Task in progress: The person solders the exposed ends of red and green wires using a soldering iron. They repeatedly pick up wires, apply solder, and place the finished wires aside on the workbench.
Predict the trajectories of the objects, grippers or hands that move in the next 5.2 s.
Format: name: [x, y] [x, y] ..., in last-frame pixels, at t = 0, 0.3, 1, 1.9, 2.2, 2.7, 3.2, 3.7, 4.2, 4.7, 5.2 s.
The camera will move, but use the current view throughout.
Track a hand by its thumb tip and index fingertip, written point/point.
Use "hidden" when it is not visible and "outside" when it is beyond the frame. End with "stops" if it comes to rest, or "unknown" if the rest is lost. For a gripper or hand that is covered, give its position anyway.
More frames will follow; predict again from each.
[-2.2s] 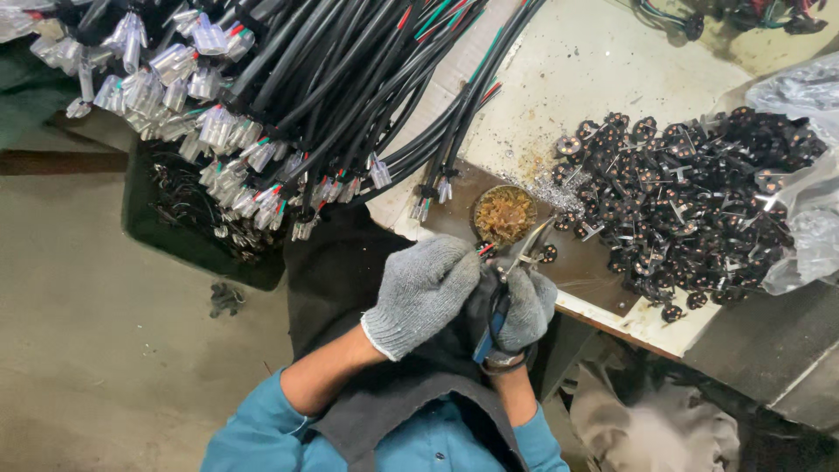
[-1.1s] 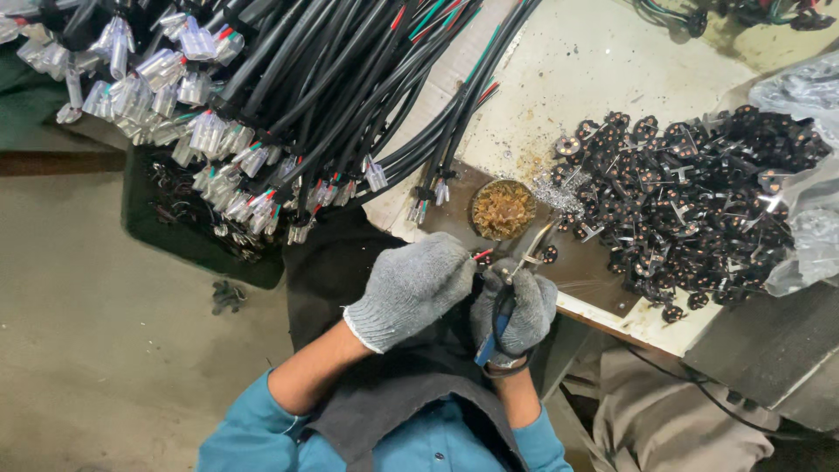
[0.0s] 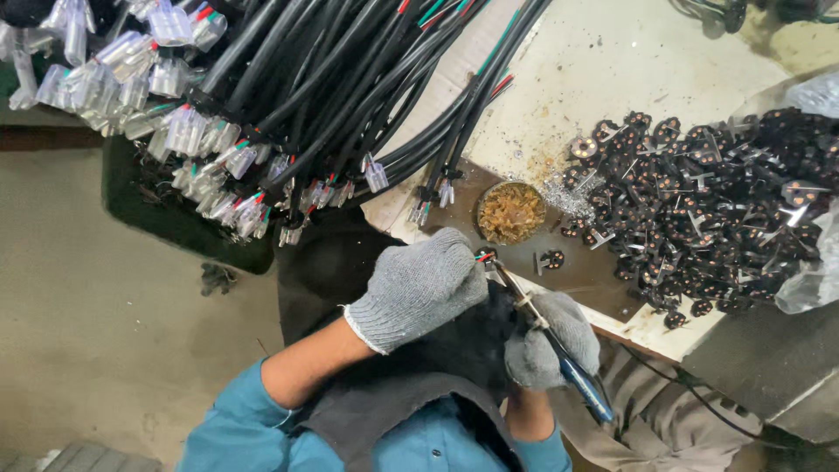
soldering iron with blue handle: [548, 334] [520, 341] [505, 337] [537, 339] [541, 331] [540, 334] [572, 325] [601, 309] [597, 313] [609, 302] [573, 276]
black cable with red and green wires and round contact: [477, 258] [479, 262] [477, 260] [479, 264] [480, 258] [478, 259] [481, 255] [482, 253] [448, 238] [461, 235] [445, 249]
left hand: [480, 274]/[459, 273] [483, 278]/[462, 275] [485, 279]/[461, 276] [483, 283]/[461, 279] [484, 278]/[461, 274] [484, 278]/[463, 272] [484, 270]/[464, 266] [486, 271]/[465, 266] [456, 250]/[434, 255] [465, 247]/[445, 248] [471, 244]/[452, 220]
right hand: [530, 315]/[534, 300] [510, 332]/[521, 316] [482, 335]/[502, 317] [520, 327]/[527, 308] [526, 312]/[528, 296] [528, 312]/[525, 288] [569, 310]/[570, 294] [582, 279]/[590, 266] [594, 296]/[590, 279] [572, 278]/[608, 269] [530, 252]/[556, 243]

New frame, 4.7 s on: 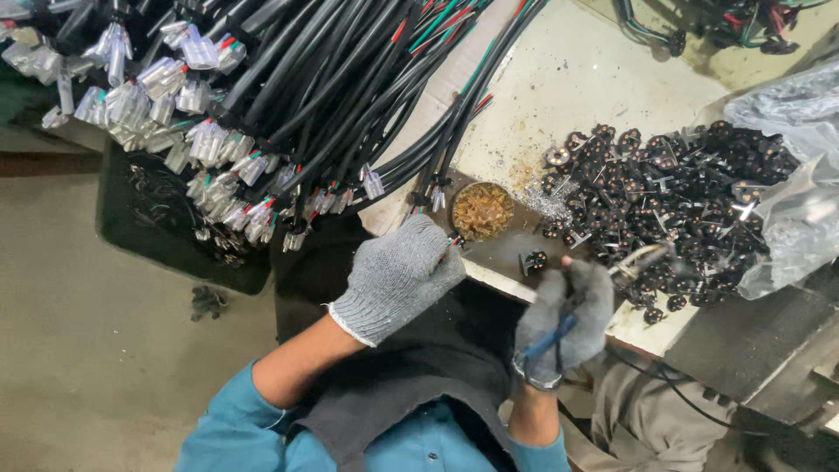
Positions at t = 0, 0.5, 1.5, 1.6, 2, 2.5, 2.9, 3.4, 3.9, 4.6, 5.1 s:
soldering iron with blue handle: [590, 302] [556, 278] [540, 292] [544, 285] [516, 290] [508, 272] [575, 297] [547, 290] [668, 340] [544, 300] [539, 299]
black cable with red and green wires and round contact: [451, 243] [436, 256] [431, 256] [430, 255] [389, 322] outside hidden hidden hidden hidden hidden
black cable with red and green wires: hidden hidden hidden hidden hidden hidden [464, 53] [468, 54] [434, 304] [468, 307] [456, 329]
left hand: [455, 254]/[436, 256] [460, 251]/[442, 229] [454, 252]/[437, 198] [450, 254]/[433, 204] [398, 326]/[410, 302] outside [449, 84]/[438, 80] [454, 101]/[445, 85] [442, 308]/[447, 302] [471, 309]/[469, 316] [470, 327]/[462, 337]
right hand: [555, 280]/[587, 270] [516, 259]/[539, 248] [514, 268]/[546, 262] [514, 265]/[542, 258] [501, 263]/[518, 254] [500, 245]/[519, 234] [565, 290]/[608, 247] [528, 269]/[549, 258] [521, 312]/[534, 299] [489, 305]/[543, 278] [484, 313]/[543, 275]

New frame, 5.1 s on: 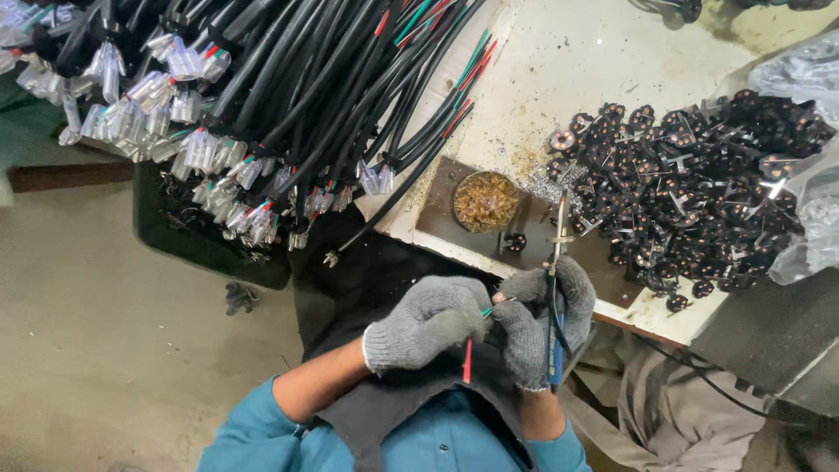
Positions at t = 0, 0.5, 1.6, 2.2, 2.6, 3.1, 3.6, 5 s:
soldering iron with blue handle: [556, 288] [563, 294] [568, 284] [567, 283] [566, 281] [567, 284] [530, 281] [551, 324]
black cable with red and green wires: [469, 321] [471, 312] [431, 269] [433, 263] [433, 264] [427, 262] [438, 277] [447, 277]
small round black contact disc: [515, 241] [515, 241] [515, 241] [515, 241] [515, 241] [515, 241] [485, 246] [489, 249]
left hand: [481, 319]/[474, 330] [488, 308]/[483, 304] [468, 255]/[456, 249] [470, 249]/[460, 240] [470, 254]/[462, 243] [462, 248]/[448, 242] [473, 265]/[465, 255] [491, 279]/[472, 265]
right hand: [498, 304]/[560, 263] [511, 287]/[578, 260] [532, 269]/[575, 260] [529, 270]/[572, 262] [530, 271]/[569, 260] [530, 265]/[571, 262] [508, 263]/[528, 247] [544, 314]/[544, 297]

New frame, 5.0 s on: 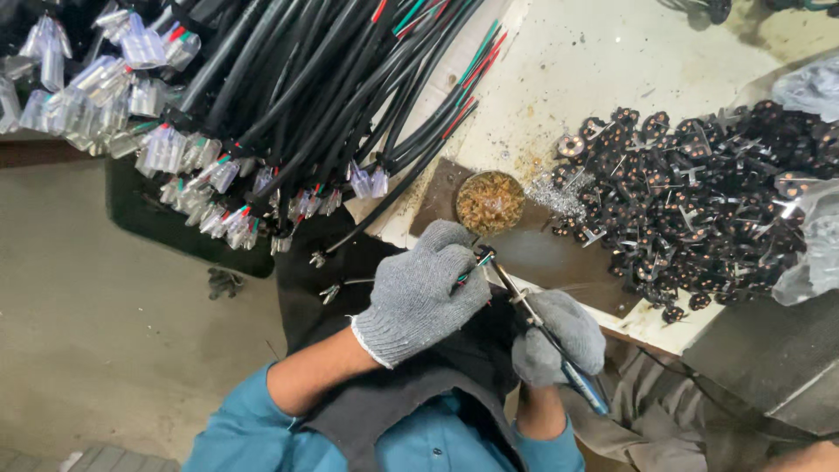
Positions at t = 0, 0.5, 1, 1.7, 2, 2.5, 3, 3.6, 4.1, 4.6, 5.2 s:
soldering iron with blue handle: [545, 332] [557, 331] [526, 340] [541, 331] [548, 333] [614, 340] [620, 327] [575, 303] [599, 314] [569, 300] [624, 295]
black cable with red and green wires: [439, 281] [442, 284] [442, 286] [442, 282] [442, 282] [441, 278] [441, 278] [441, 278] [440, 279] [439, 276] [449, 308]
left hand: [486, 284]/[467, 268] [487, 283]/[468, 270] [493, 286]/[469, 272] [487, 281]/[468, 269] [490, 283]/[467, 267] [488, 275]/[466, 266] [488, 275]/[470, 268] [489, 280]/[467, 263] [490, 281]/[472, 266] [485, 271]/[467, 262] outside
right hand: [538, 322]/[538, 303] [554, 334]/[549, 308] [517, 330]/[521, 310] [535, 322]/[532, 296] [533, 313]/[533, 296] [619, 343]/[611, 317] [603, 304]/[612, 279] [596, 289]/[576, 250] [593, 302]/[571, 270] [582, 301]/[580, 264] [544, 297]/[579, 271]

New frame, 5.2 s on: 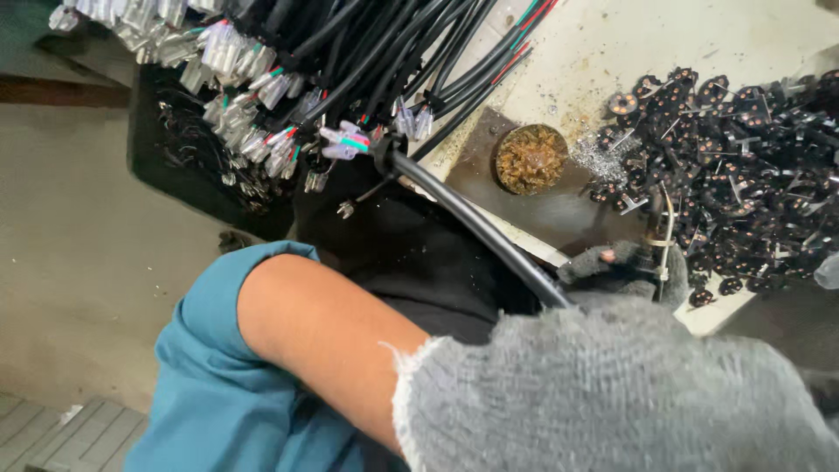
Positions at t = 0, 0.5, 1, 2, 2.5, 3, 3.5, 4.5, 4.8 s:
soldering iron with blue handle: [659, 269] [647, 279] [688, 365] [570, 289] [612, 298] [589, 269] [537, 264] stops
black cable with red and green wires: [498, 244] [447, 274] [447, 293] [474, 271] [470, 259] [458, 227] [458, 243] [469, 240] [470, 239]
small round black contact disc: hidden hidden [531, 281] [514, 246] [498, 243] hidden hidden [507, 212] [506, 211]
left hand: outside/[706, 436] [687, 459]/[660, 414] [527, 312]/[505, 285] [501, 285]/[504, 263] [494, 277]/[493, 260] [487, 220]/[479, 212] [488, 235]/[481, 229] [506, 240]/[490, 224] [508, 240]/[490, 224]
right hand: [574, 267]/[612, 244] [588, 259]/[623, 240] [648, 356]/[701, 352] [512, 282]/[575, 260] [538, 280]/[620, 272] [554, 250]/[595, 245] [486, 264]/[524, 243] [499, 241]/[522, 235] [502, 239]/[523, 235]

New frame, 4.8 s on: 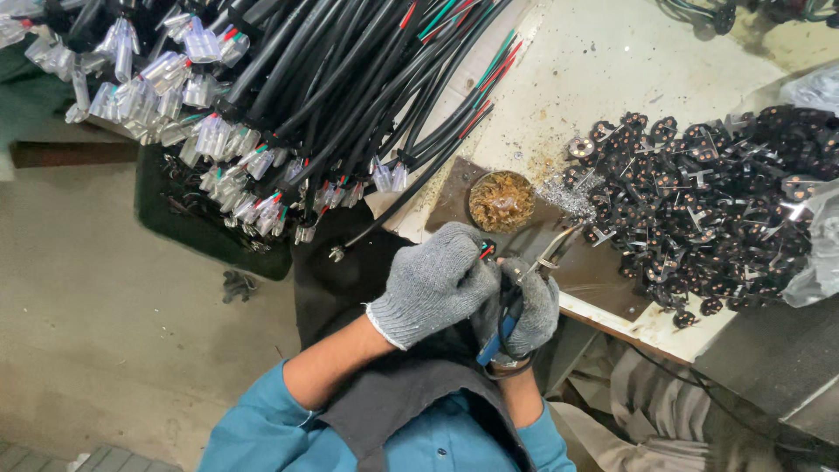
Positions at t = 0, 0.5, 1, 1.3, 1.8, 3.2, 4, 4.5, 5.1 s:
soldering iron with blue handle: [518, 296] [560, 335] [535, 339] [544, 335] [547, 338] [555, 324] [558, 329] [719, 390] [573, 268]
black cable with red and green wires: [456, 274] [462, 270] [461, 270] [462, 269] [462, 270] [464, 268] [456, 270] [465, 256] [446, 252]
left hand: [491, 274]/[473, 260] [492, 278]/[473, 263] [491, 275]/[477, 260] [489, 274]/[479, 258] [490, 272]/[476, 259] [494, 271]/[476, 254] [490, 272]/[478, 261] [490, 255]/[476, 248] [471, 249]/[461, 246]
right hand: [488, 272]/[507, 267] [550, 321]/[545, 299] [516, 325]/[522, 308] [527, 318]/[529, 305] [534, 313]/[533, 301] [535, 309]/[530, 295] [546, 319]/[532, 305] [684, 371]/[705, 355] [557, 246]/[566, 232]

